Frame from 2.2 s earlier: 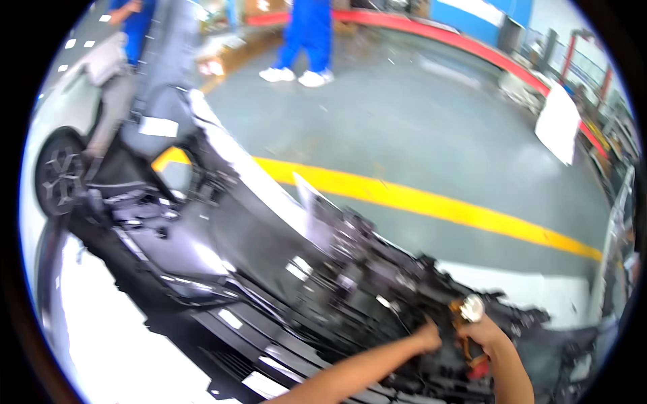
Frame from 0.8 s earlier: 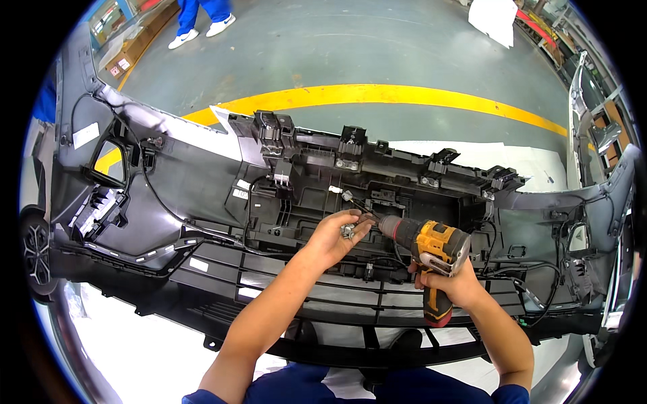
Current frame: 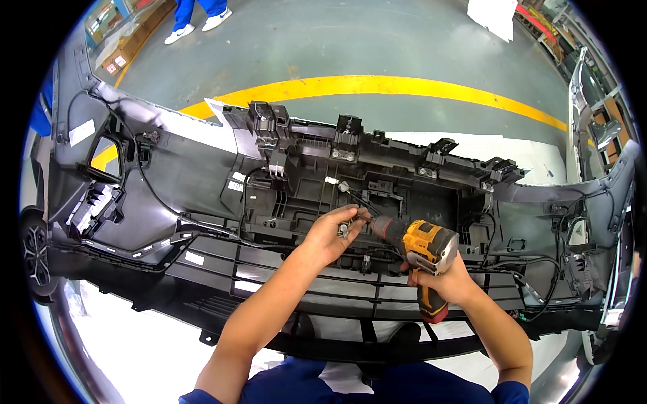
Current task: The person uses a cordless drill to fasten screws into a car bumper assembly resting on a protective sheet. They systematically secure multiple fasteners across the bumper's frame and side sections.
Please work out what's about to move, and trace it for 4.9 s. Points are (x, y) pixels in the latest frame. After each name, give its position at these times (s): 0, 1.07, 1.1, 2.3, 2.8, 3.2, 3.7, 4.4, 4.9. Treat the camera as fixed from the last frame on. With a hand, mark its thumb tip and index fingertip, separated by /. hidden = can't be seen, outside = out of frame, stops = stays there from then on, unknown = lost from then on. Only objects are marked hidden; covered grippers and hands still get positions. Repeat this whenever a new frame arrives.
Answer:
yellow and black cordless drill: (425, 247) (419, 245) (420, 241) (407, 168) (403, 169) (399, 170) (403, 168) (394, 163) (394, 166)
handful of silver screws: (344, 230) hidden hidden (342, 207) (340, 210) (339, 212) (339, 216) (338, 219) (341, 223)
left hand: (353, 210)/(357, 207) (369, 197)/(370, 206) (370, 195)/(371, 205) (351, 192)/(354, 194) (351, 192)/(354, 195) (353, 193)/(354, 197) (353, 195)/(355, 199) (351, 202)/(353, 205) (354, 205)/(356, 207)
right hand: (415, 277)/(409, 252) (413, 269)/(412, 252) (412, 264)/(412, 247) (402, 185)/(403, 186) (398, 186)/(399, 186) (399, 190)/(399, 186) (408, 188)/(405, 182) (416, 178)/(415, 176) (420, 178)/(416, 169)

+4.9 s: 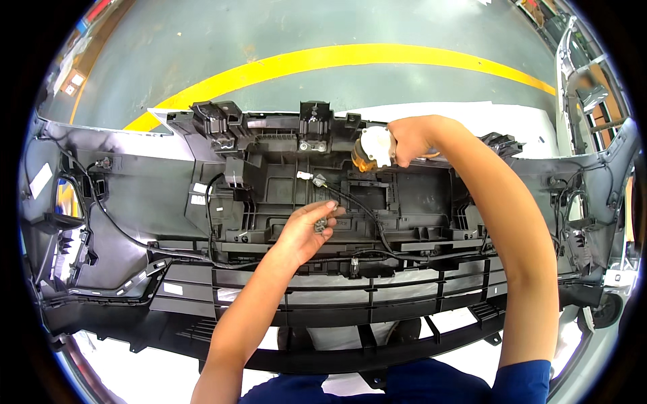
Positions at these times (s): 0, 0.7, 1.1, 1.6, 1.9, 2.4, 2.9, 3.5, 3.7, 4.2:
yellow and black cordless drill: (375, 149) (408, 178) (469, 276) (483, 322) (508, 313) (516, 266) (517, 255) (517, 244) (519, 245) (515, 240)
handful of silver screws: (320, 225) (329, 228) (382, 250) (422, 281) (443, 272) hidden hidden hidden hidden hidden
silver screw with washer: hidden (340, 207) (385, 224) (410, 258) (434, 250) (466, 233) (479, 233) stops
left hand: (333, 204)/(336, 203) (337, 205)/(340, 206) (395, 226)/(398, 229) (436, 261)/(436, 265) (462, 252)/(459, 256) (467, 239)/(467, 240) (468, 241)/(467, 237) (438, 140)/(431, 118) stops
right hand: (407, 163)/(401, 151) (416, 206)/(410, 188) (454, 307)/(459, 275) (467, 345)/(475, 317) (491, 337)/(498, 310) (508, 285)/(505, 277) (510, 275)/(508, 267) (513, 264)/(510, 255) (514, 266)/(512, 257) (512, 264)/(509, 251)

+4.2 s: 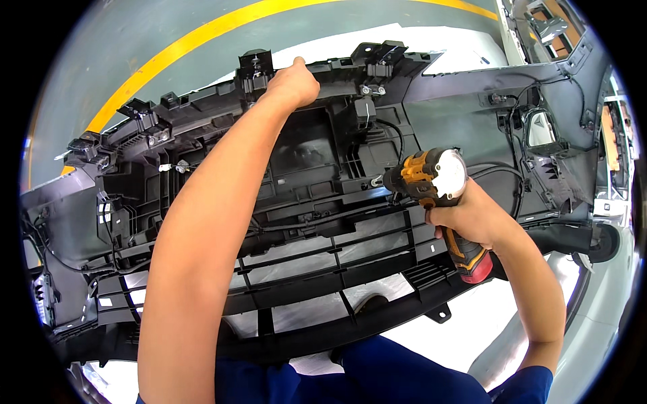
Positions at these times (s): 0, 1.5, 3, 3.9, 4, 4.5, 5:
yellow and black cordless drill: (433, 184) (429, 198) (408, 288) (400, 292) (403, 292) (412, 294) (413, 297)
left hand: (303, 83)/(296, 65) (308, 103)/(307, 94) (315, 225)/(325, 232) (305, 219)/(319, 227) (309, 222)/(324, 228) (312, 229)/(326, 231) (311, 225)/(329, 230)
right hand: (432, 220)/(426, 202) (438, 230)/(430, 210) (388, 323)/(380, 302) (386, 326)/(379, 297) (389, 328)/(381, 298) (388, 329)/(381, 304) (387, 327)/(376, 302)

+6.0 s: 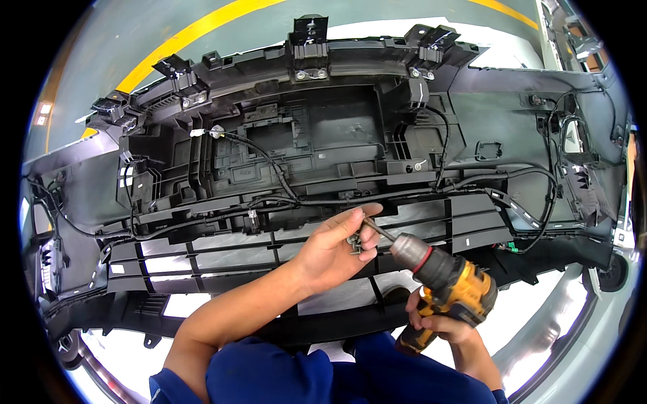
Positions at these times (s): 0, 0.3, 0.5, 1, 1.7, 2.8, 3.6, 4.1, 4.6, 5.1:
yellow and black cordless drill: (455, 289) (459, 274) (471, 268) (481, 259) (456, 219) (417, 170) (433, 194) (447, 209) (460, 216) (459, 219)
handful of silver screws: (355, 243) (365, 238) (338, 219) hidden hidden hidden hidden hidden hidden hidden
silver screw with washer: (364, 217) (383, 205) (390, 193) (391, 195) (372, 194) hidden hidden hidden hidden hidden
left hand: (357, 209)/(381, 208) (371, 208)/(400, 197) (348, 196)/(372, 193) (355, 207)/(354, 197) (362, 241)/(355, 212) (361, 237)/(357, 214) (358, 192)/(358, 188) stops
right hand: (425, 325)/(417, 281) (454, 315)/(428, 270) (464, 314)/(437, 265) (468, 304)/(448, 253) (452, 260)/(435, 231) (437, 211)/(432, 206) (435, 233)/(426, 219) (443, 248)/(426, 218) (453, 257)/(439, 226) (452, 260)/(439, 229)

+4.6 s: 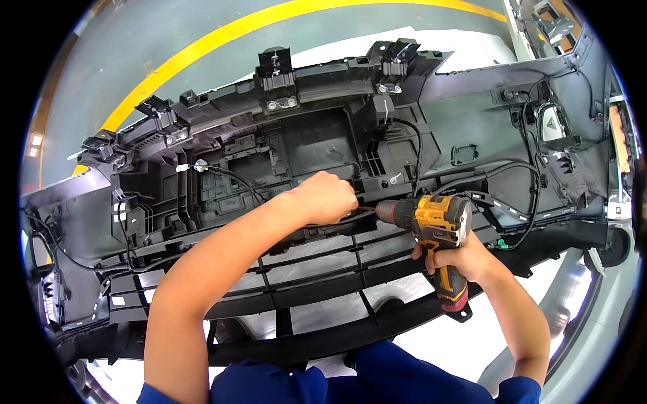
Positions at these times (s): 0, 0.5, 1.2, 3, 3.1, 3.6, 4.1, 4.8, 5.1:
yellow and black cordless drill: (437, 222) (436, 225) (468, 227) (421, 230) (415, 219) (396, 217) (393, 228) (383, 239) (383, 215)
left hand: (340, 208)/(335, 207) (341, 210)/(337, 209) (364, 206)/(359, 203) (341, 205)/(346, 207) (343, 220)/(348, 211) (339, 232)/(341, 212) (336, 247)/(341, 222) (335, 245)/(339, 217) (325, 257)/(330, 254)
right hand: (435, 263)/(417, 235) (435, 266)/(418, 237) (453, 261)/(439, 235) (415, 266)/(403, 239) (415, 257)/(403, 235) (405, 251)/(396, 237) (396, 259)/(392, 234) (398, 256)/(398, 234) (402, 234)/(404, 216)

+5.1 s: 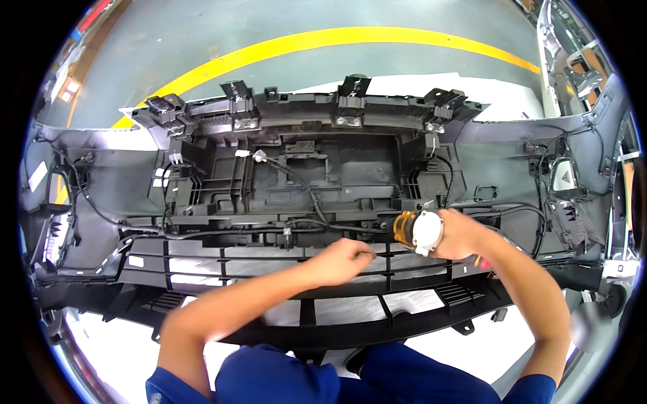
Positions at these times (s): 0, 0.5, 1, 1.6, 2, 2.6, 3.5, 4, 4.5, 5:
yellow and black cordless drill: (419, 231) (446, 252) (379, 345) (349, 317) (295, 285) (194, 191) (172, 185) (172, 191) (165, 202) (328, 246)
handful of silver screws: hidden hidden (285, 288) (237, 278) (204, 268) hidden hidden hidden hidden (236, 266)
silver screw with washer: hidden hidden (316, 277) (264, 256) (232, 240) (201, 204) (183, 211) stops
left hand: (365, 258)/(367, 257) (300, 251)/(308, 257) (299, 259)/(307, 270) (235, 250)/(247, 253) (197, 237)/(212, 242) (198, 218)/(204, 209) (210, 221)/(215, 216) (216, 221)/(213, 216) (212, 220)/(218, 216) (229, 242)/(244, 238)
right hand: (432, 249)/(435, 235) (445, 281)/(438, 256) (362, 369)/(365, 347) (335, 342)/(329, 327) (292, 317)/(285, 294) (209, 225)/(199, 207) (183, 207)/(180, 198) (183, 211)/(183, 204) (178, 211)/(182, 203) (318, 291)/(311, 273)

